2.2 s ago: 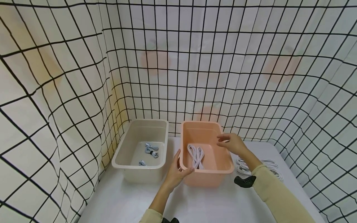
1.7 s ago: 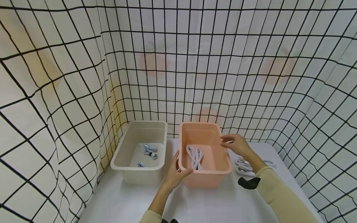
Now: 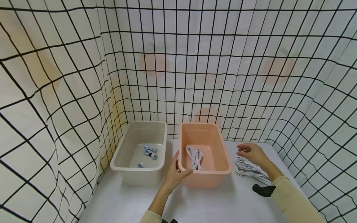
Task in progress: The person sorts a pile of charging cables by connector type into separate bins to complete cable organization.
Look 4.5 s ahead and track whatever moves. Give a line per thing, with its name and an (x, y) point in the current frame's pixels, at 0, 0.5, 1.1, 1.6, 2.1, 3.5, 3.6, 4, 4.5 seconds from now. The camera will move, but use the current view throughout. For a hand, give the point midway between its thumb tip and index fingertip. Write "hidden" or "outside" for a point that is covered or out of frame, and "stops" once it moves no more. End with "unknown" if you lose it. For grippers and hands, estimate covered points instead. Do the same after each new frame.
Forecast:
white coiled cable: hidden hidden (253, 171) (253, 171) (254, 174) (252, 170) (252, 169) (251, 164) (250, 160)
right hand: (238, 149) (246, 153) (253, 162) (259, 177) (257, 177) (256, 172) (257, 172) (256, 168) (256, 164)

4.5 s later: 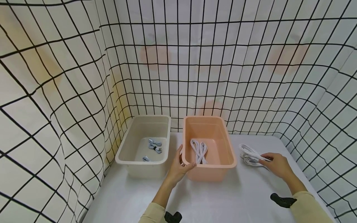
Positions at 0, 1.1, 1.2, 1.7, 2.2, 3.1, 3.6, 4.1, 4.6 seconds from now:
white coiled cable: (255, 154) (245, 139) (243, 138) (234, 135) (230, 135) (219, 136) (215, 151) stops
right hand: (262, 158) (252, 145) (250, 144) (241, 141) (238, 140) (226, 129) (225, 131) (227, 133) (233, 135)

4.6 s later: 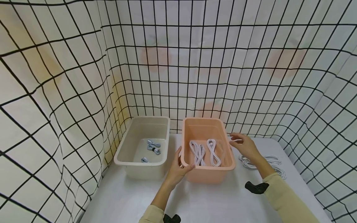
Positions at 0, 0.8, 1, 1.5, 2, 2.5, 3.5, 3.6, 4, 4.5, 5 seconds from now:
right hand: (232, 137) (243, 143) (245, 144) (249, 147) (255, 152) (263, 162) (264, 171) (263, 171) (262, 172) (263, 167) (262, 161)

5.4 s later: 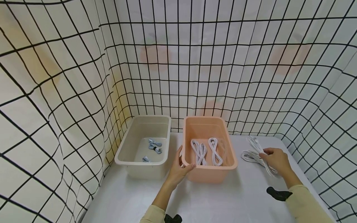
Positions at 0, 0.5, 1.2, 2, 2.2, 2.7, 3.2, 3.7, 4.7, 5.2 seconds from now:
long white coiled cable: (262, 155) (255, 145) (237, 136) (208, 153) stops
right hand: (264, 153) (256, 143) (238, 134) (221, 133) (222, 134) (223, 135) (227, 135) (234, 136) (245, 140) (251, 145)

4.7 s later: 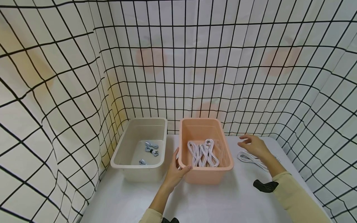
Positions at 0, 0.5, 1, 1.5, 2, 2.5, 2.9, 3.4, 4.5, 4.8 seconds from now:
right hand: (240, 140) (247, 146) (252, 150) (257, 154) (259, 163) (262, 167) (261, 167) (260, 169) (260, 166) (261, 165)

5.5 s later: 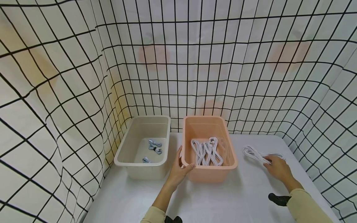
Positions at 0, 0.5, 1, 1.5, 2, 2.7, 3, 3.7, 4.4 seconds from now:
white coiled cable: (259, 157) (258, 153) (257, 150) (255, 147) (252, 138) (238, 131) (233, 131) (226, 130) (217, 131)
right hand: (266, 161) (266, 158) (265, 155) (263, 152) (259, 144) (246, 137) (242, 137) (235, 136) (225, 136)

